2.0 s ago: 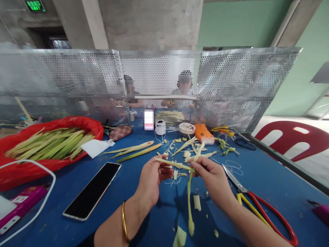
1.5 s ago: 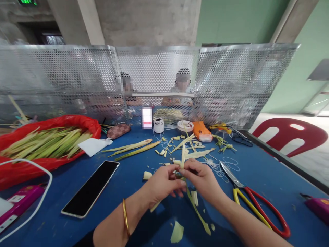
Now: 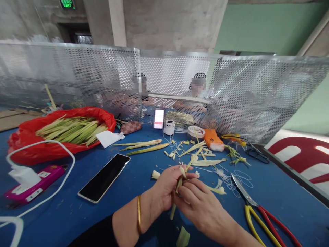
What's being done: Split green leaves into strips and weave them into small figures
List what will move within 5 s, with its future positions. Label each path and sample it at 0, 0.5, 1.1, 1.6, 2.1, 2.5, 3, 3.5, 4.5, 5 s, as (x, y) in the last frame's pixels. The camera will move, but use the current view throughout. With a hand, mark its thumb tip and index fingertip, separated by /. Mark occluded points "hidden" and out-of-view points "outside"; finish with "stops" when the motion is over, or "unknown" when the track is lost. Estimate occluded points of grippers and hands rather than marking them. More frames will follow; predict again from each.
pale green woven leaf strips: (182, 173) (190, 174) (184, 168) (184, 169) (188, 175) (189, 177) (192, 171) (190, 170) (186, 166) (189, 170)
left hand: (189, 167)/(192, 168) (193, 166)/(195, 172) (182, 163)/(185, 164) (184, 165)/(188, 167) (198, 173)/(195, 183) (196, 175)/(192, 181) (196, 175)/(198, 172) (194, 174)/(196, 171) (190, 167)/(189, 168) (189, 172)/(187, 170)
right hand: (181, 199)/(174, 197) (196, 167)/(196, 174) (192, 176)/(187, 171) (193, 173)/(186, 174) (194, 173)/(193, 179) (193, 173)/(197, 179) (194, 166)/(198, 176) (194, 168)/(197, 179) (196, 177)/(190, 173) (194, 172)/(195, 179)

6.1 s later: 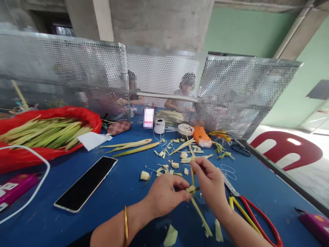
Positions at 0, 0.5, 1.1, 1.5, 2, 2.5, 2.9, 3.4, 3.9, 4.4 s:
pale green woven leaf strips: (191, 190) (189, 192) (182, 176) (179, 181) (174, 167) (178, 170) (173, 168) (176, 168) (177, 172) (175, 174)
left hand: (190, 196)/(192, 199) (194, 191)/(190, 206) (182, 168)/(186, 174) (183, 173)/(187, 177) (173, 162)/(178, 162) (180, 166)/(181, 165) (174, 161)/(177, 162) (180, 168)/(179, 161) (182, 168)/(182, 165) (179, 173)/(179, 167)
right hand: (193, 162)/(193, 169) (184, 168)/(185, 174) (184, 163)/(185, 175) (183, 167)/(187, 177) (182, 169)/(184, 178) (173, 176)/(175, 180) (171, 180)/(181, 191) (175, 179)/(181, 190) (184, 164)/(181, 171) (190, 160)/(189, 164)

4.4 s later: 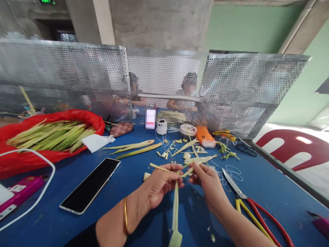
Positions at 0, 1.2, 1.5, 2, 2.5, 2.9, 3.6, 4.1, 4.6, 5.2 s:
pale green woven leaf strips: (178, 176) (183, 177) (188, 185) (178, 171) (177, 171) (186, 189) (188, 191) (179, 172) (174, 166) (178, 169)
left hand: (182, 175)/(182, 168) (187, 171)/(190, 179) (193, 182)/(194, 190) (188, 173)/(183, 173) (184, 170)/(180, 172) (192, 187)/(189, 193) (200, 203)/(196, 210) (182, 165)/(187, 176) (179, 163)/(180, 163) (185, 169)/(183, 164)
right hand: (193, 160)/(192, 165) (186, 167)/(186, 171) (188, 166)/(188, 173) (184, 169)/(184, 182) (183, 172)/(185, 185) (186, 167)/(188, 177) (183, 178)/(187, 184) (192, 163)/(191, 171) (187, 173)/(185, 177) (176, 182)/(178, 197)

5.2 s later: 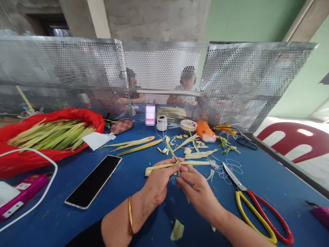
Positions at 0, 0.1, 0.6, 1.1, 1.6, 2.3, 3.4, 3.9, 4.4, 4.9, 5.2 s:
pale green woven leaf strips: (178, 164) (176, 163) (175, 163) (185, 176) (181, 174) (193, 178) (171, 165) (173, 168) (180, 169) (180, 168) (175, 167)
left hand: (185, 164)/(183, 160) (182, 162)/(181, 158) (182, 163)/(182, 166) (193, 177)/(191, 183) (188, 172)/(189, 178) (185, 164)/(188, 168) (174, 159)/(177, 162) (180, 160)/(179, 168) (182, 165)/(187, 170) (182, 163)/(184, 170) (174, 162)/(177, 165)
right hand: (177, 177)/(178, 191) (178, 172)/(178, 185) (192, 157)/(191, 160) (184, 166)/(185, 173) (203, 150)/(205, 147) (189, 160)/(190, 172) (179, 180)/(176, 186) (175, 186)/(168, 185) (187, 164)/(187, 173) (183, 165)/(189, 174) (185, 173)/(175, 169)

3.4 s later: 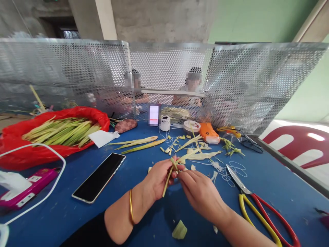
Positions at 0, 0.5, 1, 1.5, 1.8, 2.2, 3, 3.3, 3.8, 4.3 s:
pale green woven leaf strips: (174, 164) (176, 167) (183, 169) (183, 168) (178, 167) (178, 167) (183, 168) stops
left hand: (177, 159)/(180, 161) (183, 159)/(181, 168) (185, 165)/(190, 169) (185, 163)/(187, 170) (177, 161)/(180, 164) (177, 162)/(180, 165) (187, 164)/(186, 177) (187, 166)/(184, 176) (185, 168)/(192, 171) (189, 170)/(189, 170)
right hand: (182, 179)/(179, 185) (178, 185)/(171, 183) (190, 164)/(189, 173) (185, 165)/(192, 174) (187, 172)/(178, 168) (187, 176)/(177, 170) (189, 167)/(188, 171) (188, 165)/(189, 171) (188, 165)/(190, 175) (189, 165)/(190, 172)

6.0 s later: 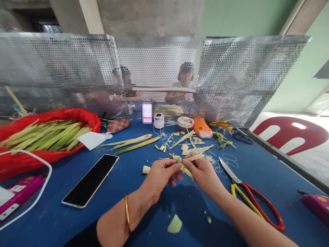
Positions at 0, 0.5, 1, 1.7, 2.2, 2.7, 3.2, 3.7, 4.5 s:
pale green woven leaf strips: (179, 162) (175, 160) (178, 162) (179, 163) (179, 168) (186, 179) (185, 173) (184, 176) (181, 164)
left hand: (185, 165)/(187, 164) (178, 161)/(179, 160) (181, 165)/(180, 163) (180, 167)/(178, 164) (181, 173)/(184, 171) (184, 184)/(189, 188) (190, 180)/(190, 184) (190, 171)/(193, 180) (186, 165)/(187, 174)
right hand: (183, 160)/(185, 168) (184, 162)/(180, 162) (186, 155)/(186, 159) (182, 164)/(184, 170) (181, 164)/(179, 167) (186, 157)/(189, 164) (186, 156)/(186, 162) (185, 161)/(185, 166) (190, 158)/(188, 156)

